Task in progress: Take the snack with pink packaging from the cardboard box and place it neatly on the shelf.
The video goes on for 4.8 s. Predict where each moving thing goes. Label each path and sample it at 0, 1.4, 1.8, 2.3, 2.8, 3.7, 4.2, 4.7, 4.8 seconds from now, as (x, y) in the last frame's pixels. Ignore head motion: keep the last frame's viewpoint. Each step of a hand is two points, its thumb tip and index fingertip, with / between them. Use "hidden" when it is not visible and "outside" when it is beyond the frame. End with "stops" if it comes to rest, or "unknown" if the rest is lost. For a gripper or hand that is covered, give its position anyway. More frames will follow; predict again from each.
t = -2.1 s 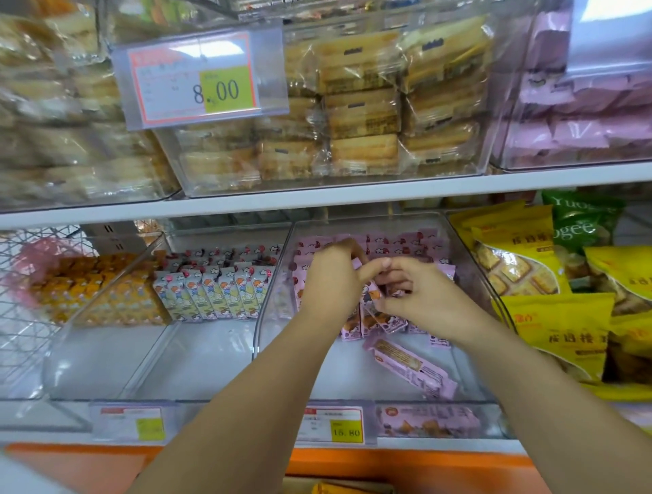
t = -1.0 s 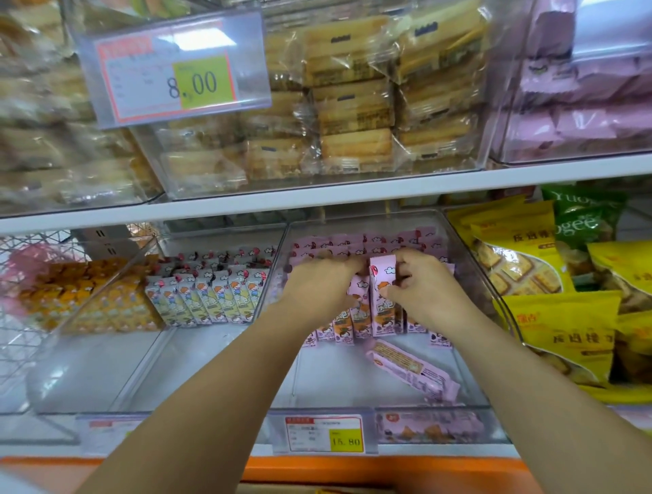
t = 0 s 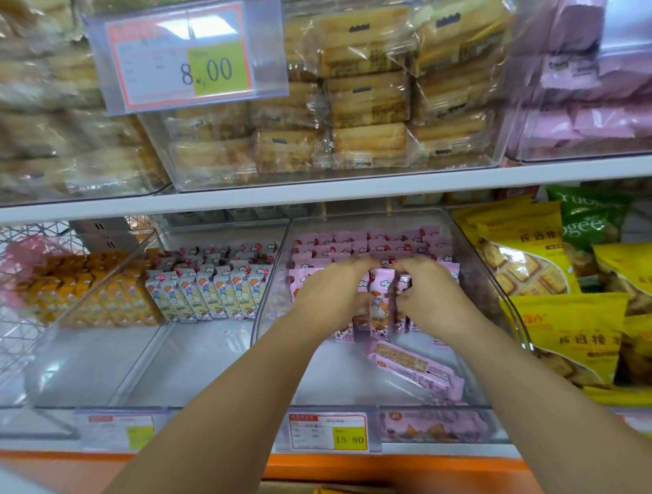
pink snack packet: (381, 303) (366, 306) (366, 306) (366, 306) (366, 306) (366, 306) hidden hidden hidden
pink snack packet: (415, 369) (415, 369) (415, 369) (391, 337) (340, 318) (326, 343) (322, 329) (289, 323) (287, 325)
pink snack packet: (434, 424) (434, 424) (434, 424) (434, 424) (434, 424) (379, 351) (351, 331) (320, 319) (319, 321)
left hand: (372, 293)/(377, 260) (375, 285)/(373, 256) (365, 296)/(370, 260) (355, 318)/(359, 271) (343, 306)/(331, 280) (332, 321)/(322, 284) (309, 319)/(306, 277) (270, 313)/(277, 299) (270, 313)/(275, 301)
right hand: (400, 293)/(387, 275) (408, 281)/(401, 261) (404, 298)/(395, 281) (381, 335)/(366, 318) (379, 354)/(380, 358) (367, 336)/(364, 304) (321, 322)/(328, 285) (298, 306)/(303, 267) (299, 309)/(304, 274)

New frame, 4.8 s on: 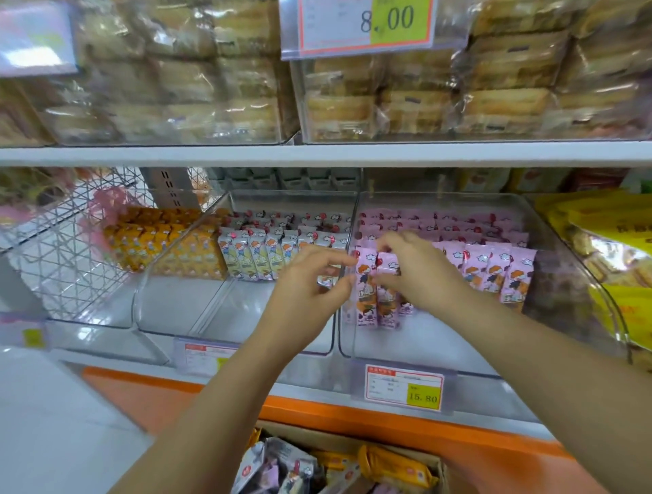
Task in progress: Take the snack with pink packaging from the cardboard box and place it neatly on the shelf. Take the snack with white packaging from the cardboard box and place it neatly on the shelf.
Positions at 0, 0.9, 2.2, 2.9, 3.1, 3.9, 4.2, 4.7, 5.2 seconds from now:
white snack packet: hidden hidden hidden (182, 471) (183, 474) (185, 492) (222, 489) (262, 479) (239, 345)
white snack packet: hidden hidden outside outside outside outside outside outside (373, 379)
white snack packet: hidden hidden outside outside outside outside outside outside (382, 393)
white snack packet: hidden hidden hidden outside outside outside outside outside (363, 453)
left hand: (352, 274)/(361, 263) (355, 274)/(362, 263) outside/(202, 465) outside/(175, 472) outside/(170, 476) outside/(190, 493) outside/(220, 474) (235, 488)/(258, 473) (240, 342)/(234, 304)
right hand: (368, 276)/(374, 244) (380, 279)/(383, 240) outside/(293, 462) outside/(248, 474) outside/(243, 469) outside/(232, 490) outside/(272, 473) outside/(369, 440) (374, 431)/(383, 309)

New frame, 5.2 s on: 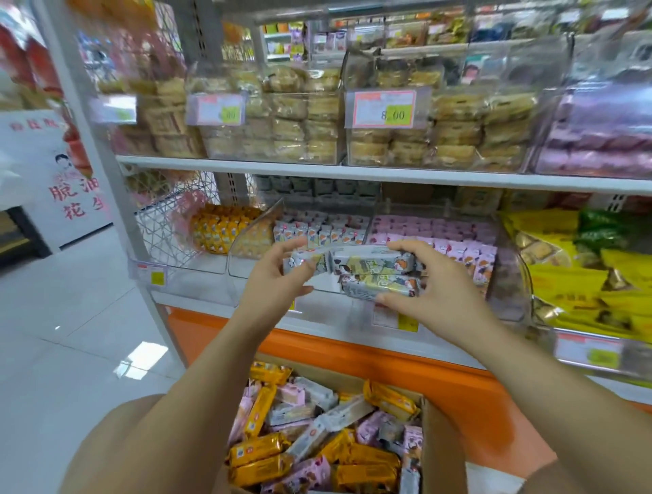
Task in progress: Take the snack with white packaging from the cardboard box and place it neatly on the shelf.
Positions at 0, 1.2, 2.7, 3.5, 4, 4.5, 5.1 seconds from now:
white snack packet: (309, 262) (281, 257) (277, 249) stops
white snack packet: (375, 262) (285, 268) (290, 270) (290, 249) stops
white snack packet: (379, 282) hidden (296, 284) (296, 284) (298, 286) (263, 243) (291, 245)
white snack packet: (369, 292) (292, 281) hidden hidden hidden hidden hidden
left hand: (313, 256)/(311, 238) (267, 238)/(264, 229) (238, 244)/(242, 225) (248, 243)/(251, 224) (247, 242)/(252, 224) (260, 244)/(264, 220) (247, 232)/(252, 216)
right hand: (374, 294)/(382, 242) (268, 257)/(277, 237) (290, 274)/(293, 262) (285, 242)/(294, 224) (284, 278)/(293, 265) (267, 241)/(267, 232) (286, 237)/(292, 227)

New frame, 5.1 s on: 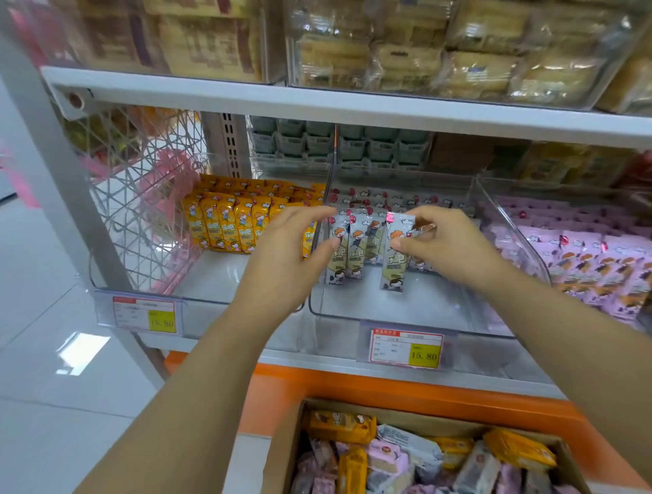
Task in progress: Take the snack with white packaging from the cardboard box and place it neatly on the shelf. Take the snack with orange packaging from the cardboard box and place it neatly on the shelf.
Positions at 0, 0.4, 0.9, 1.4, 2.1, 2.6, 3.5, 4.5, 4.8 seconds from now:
white snack packet: (395, 252) (376, 250) stops
white snack packet: hidden hidden (405, 328) (382, 253) (410, 228) (398, 250) stops
left hand: (337, 236)/(337, 205) (325, 236)/(335, 218) (325, 236)/(336, 221) (371, 244)/(363, 213) (346, 235)/(349, 214) (337, 243)/(345, 225) (423, 452)/(433, 447) (416, 487)/(433, 465) outside/(395, 471)
right hand: (387, 239)/(389, 220) (374, 239)/(385, 216) (394, 329)/(384, 324) (365, 263)/(353, 242) (415, 220)/(421, 204) (400, 236)/(406, 211) (482, 450)/(470, 436) outside/(466, 492) outside/(454, 491)

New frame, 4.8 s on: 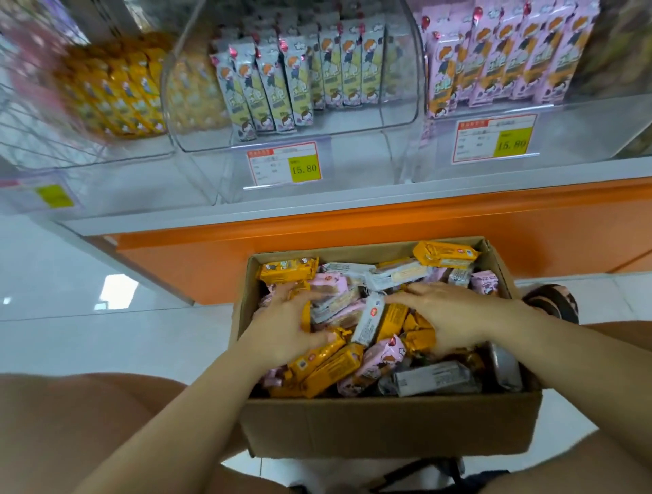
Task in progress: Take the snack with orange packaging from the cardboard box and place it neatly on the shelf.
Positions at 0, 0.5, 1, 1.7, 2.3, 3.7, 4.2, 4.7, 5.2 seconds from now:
orange snack packet: hidden (326, 306) (325, 304) (320, 298) (310, 294) outside (89, 145) (31, 109) outside
orange snack packet: hidden hidden hidden (352, 273) (346, 271) (22, 1) (157, 171) (150, 162) (150, 162)
orange snack packet: hidden (403, 323) (400, 312) (371, 319) (365, 312) (81, 72) (163, 144) (182, 149) (182, 149)
bunch of orange snack packets: (321, 365) (334, 353) (333, 347) (333, 341) (332, 334) outside (146, 165) (159, 181) (159, 181)
left hand: (334, 336)/(327, 288) (338, 382)/(336, 321) (331, 368)/(327, 322) (332, 364)/(325, 309) (332, 356)/(311, 312) outside (103, 158)/(94, 159) (54, 111)/(61, 90) outside
right hand: (430, 351)/(379, 293) (424, 354)/(384, 304) (413, 341)/(386, 292) (376, 340)/(357, 265) (364, 328)/(342, 281) outside (115, 151)/(114, 105) (40, 100)/(33, 62) outside

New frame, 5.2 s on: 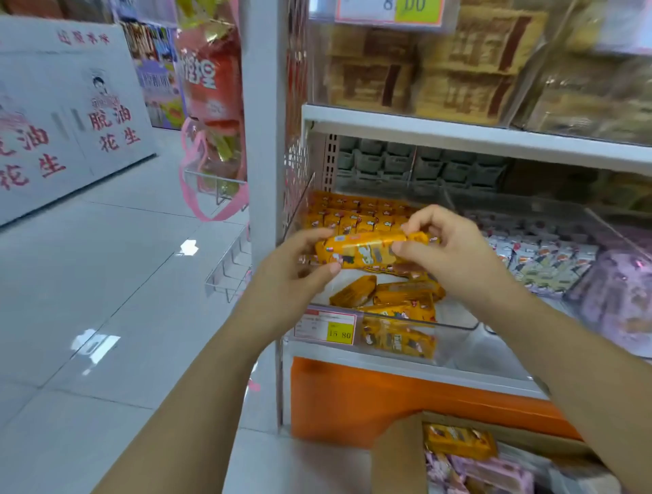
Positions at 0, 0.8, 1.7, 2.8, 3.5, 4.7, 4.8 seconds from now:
orange snack packet: (371, 250) (310, 254) hidden (314, 248) hidden hidden hidden
orange snack packet: (354, 291) (354, 291) (366, 262) (343, 250) (331, 260) hidden hidden
orange snack packet: (405, 292) (405, 292) (405, 292) (405, 292) (405, 292) (409, 269) (400, 263)
left hand: (340, 261)/(342, 230) (282, 261)/(273, 266) (346, 255)/(343, 241) (319, 242)/(333, 232) (326, 243)/(338, 234) (415, 234)/(416, 225) (408, 232)/(412, 229)
right hand: (387, 245)/(402, 239) (310, 236)/(317, 218) (381, 250)/(363, 235) (342, 245)/(350, 223) (343, 244)/(343, 240) (430, 246)/(418, 198) (415, 246)/(403, 206)

